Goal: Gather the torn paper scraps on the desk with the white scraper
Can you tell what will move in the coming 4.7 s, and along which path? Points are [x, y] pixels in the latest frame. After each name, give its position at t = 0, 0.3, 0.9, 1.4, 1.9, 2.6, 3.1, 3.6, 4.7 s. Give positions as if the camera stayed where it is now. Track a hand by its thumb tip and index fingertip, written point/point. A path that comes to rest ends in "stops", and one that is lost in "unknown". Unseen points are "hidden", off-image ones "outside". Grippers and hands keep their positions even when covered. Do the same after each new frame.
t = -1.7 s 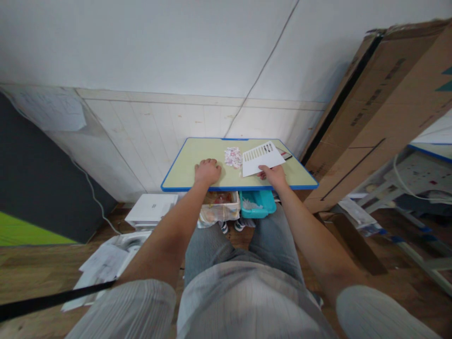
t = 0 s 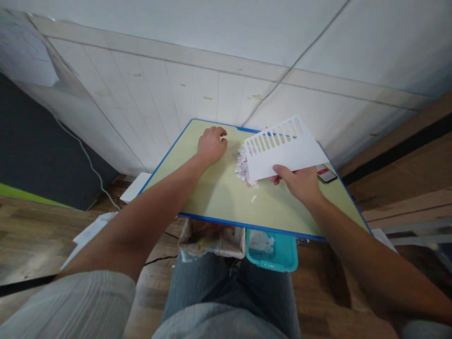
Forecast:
white slotted plastic scraper: [282, 151] [286, 155] [281, 158] [264, 176] [260, 176] [279, 156] hidden hidden [299, 195]
left hand: [222, 141]/[227, 137] [222, 146]/[227, 139] [225, 148]/[229, 144] [225, 146]/[230, 143] [226, 148]/[231, 145] [225, 148]/[230, 146] [220, 150]/[225, 148] [222, 147]/[227, 144] [219, 141]/[223, 136]
right hand: [269, 165]/[277, 175] [270, 170]/[273, 183] [266, 177]/[267, 190] [255, 200]/[250, 204] [252, 203]/[248, 211] [264, 181]/[265, 196] unknown

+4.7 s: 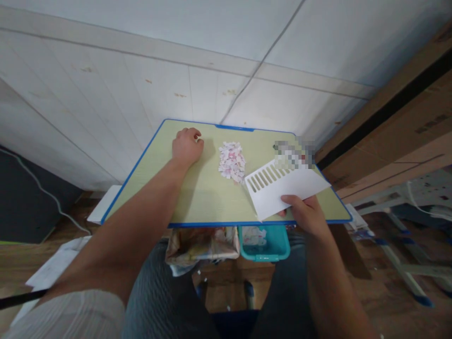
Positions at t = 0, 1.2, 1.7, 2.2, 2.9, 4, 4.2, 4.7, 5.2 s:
white slotted plastic scraper: [284, 186] [285, 156] [258, 142] [265, 150] [264, 150] [254, 172] [253, 168] [256, 171] [268, 145]
left hand: [199, 142]/[202, 137] [205, 143]/[206, 138] [207, 146]/[210, 141] [205, 144]/[206, 142] [209, 147]/[211, 143] stops
right hand: [278, 195]/[282, 205] [275, 169]/[276, 170] [249, 153]/[252, 171] [245, 164]/[251, 183] [245, 172]/[254, 185] [235, 203]/[241, 213] [235, 197]/[242, 210] [237, 206]/[241, 215] [252, 164]/[257, 175]

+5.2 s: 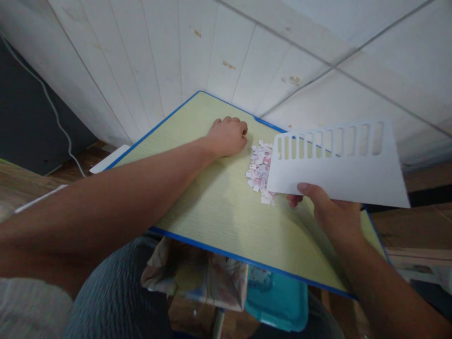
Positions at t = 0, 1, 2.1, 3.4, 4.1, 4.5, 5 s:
white slotted plastic scraper: [335, 167] [315, 177] [294, 198] [310, 171] [319, 169] [315, 172] [312, 176]
pile of torn paper scraps: [261, 170] [261, 170] [261, 170] [265, 160] stops
right hand: [297, 182]/[297, 200] [284, 198]/[295, 214] [288, 230]/[292, 230] [276, 190]/[281, 207] [284, 186]/[290, 204] [282, 192]/[291, 210] [279, 202]/[289, 219]

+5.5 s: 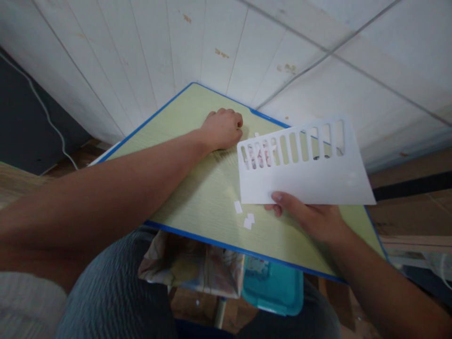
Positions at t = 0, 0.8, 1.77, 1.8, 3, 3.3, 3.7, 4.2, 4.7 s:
white slotted plastic scraper: [304, 168] [290, 196] [296, 186] [300, 182] [333, 151] [326, 152] [314, 154] [294, 154] [278, 151]
left hand: [237, 135]/[243, 126] [245, 135]/[243, 126] [239, 132]/[242, 126] [240, 133]/[242, 126] [234, 131]/[237, 129] [232, 130]/[235, 128] [228, 125]/[229, 124] [223, 127]/[222, 127] [217, 137]/[216, 136]
right hand: [267, 192]/[275, 212] [280, 233]/[292, 236] [290, 223]/[294, 222] [290, 218]/[295, 218] [307, 166]/[312, 173] [302, 164]/[304, 170] [301, 162]/[301, 161] [279, 167]/[277, 165] [265, 161]/[262, 159]

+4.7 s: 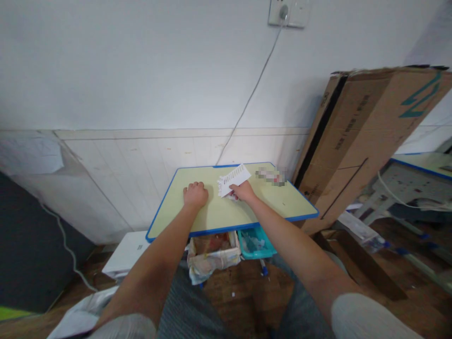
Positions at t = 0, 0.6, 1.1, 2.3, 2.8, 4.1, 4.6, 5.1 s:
white slotted plastic scraper: [234, 180] [229, 172] [231, 170] hidden [241, 179] [234, 193] [234, 191] [237, 185]
left hand: [203, 189]/[202, 189] [203, 177]/[204, 175] [203, 177]/[203, 178] [209, 180]/[212, 178] [210, 179]/[213, 178] [211, 177]/[214, 177] [211, 177]/[214, 177] [215, 178]/[216, 177]
right hand: [231, 187]/[229, 187] [227, 180]/[226, 181] [231, 176]/[231, 178] unknown

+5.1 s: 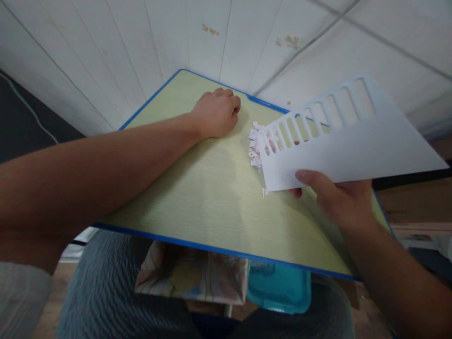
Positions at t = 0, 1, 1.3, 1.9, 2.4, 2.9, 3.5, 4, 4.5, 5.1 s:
white slotted plastic scraper: [301, 169] [324, 145] [322, 145] [334, 140] [309, 157] [299, 167] [287, 176] [300, 167] [343, 139] [336, 143]
left hand: [241, 119]/[243, 117] [240, 114]/[243, 114] [239, 113]/[241, 114] [234, 114]/[239, 117] [237, 114]/[240, 117] [238, 112]/[239, 114] [236, 113]/[237, 114] stops

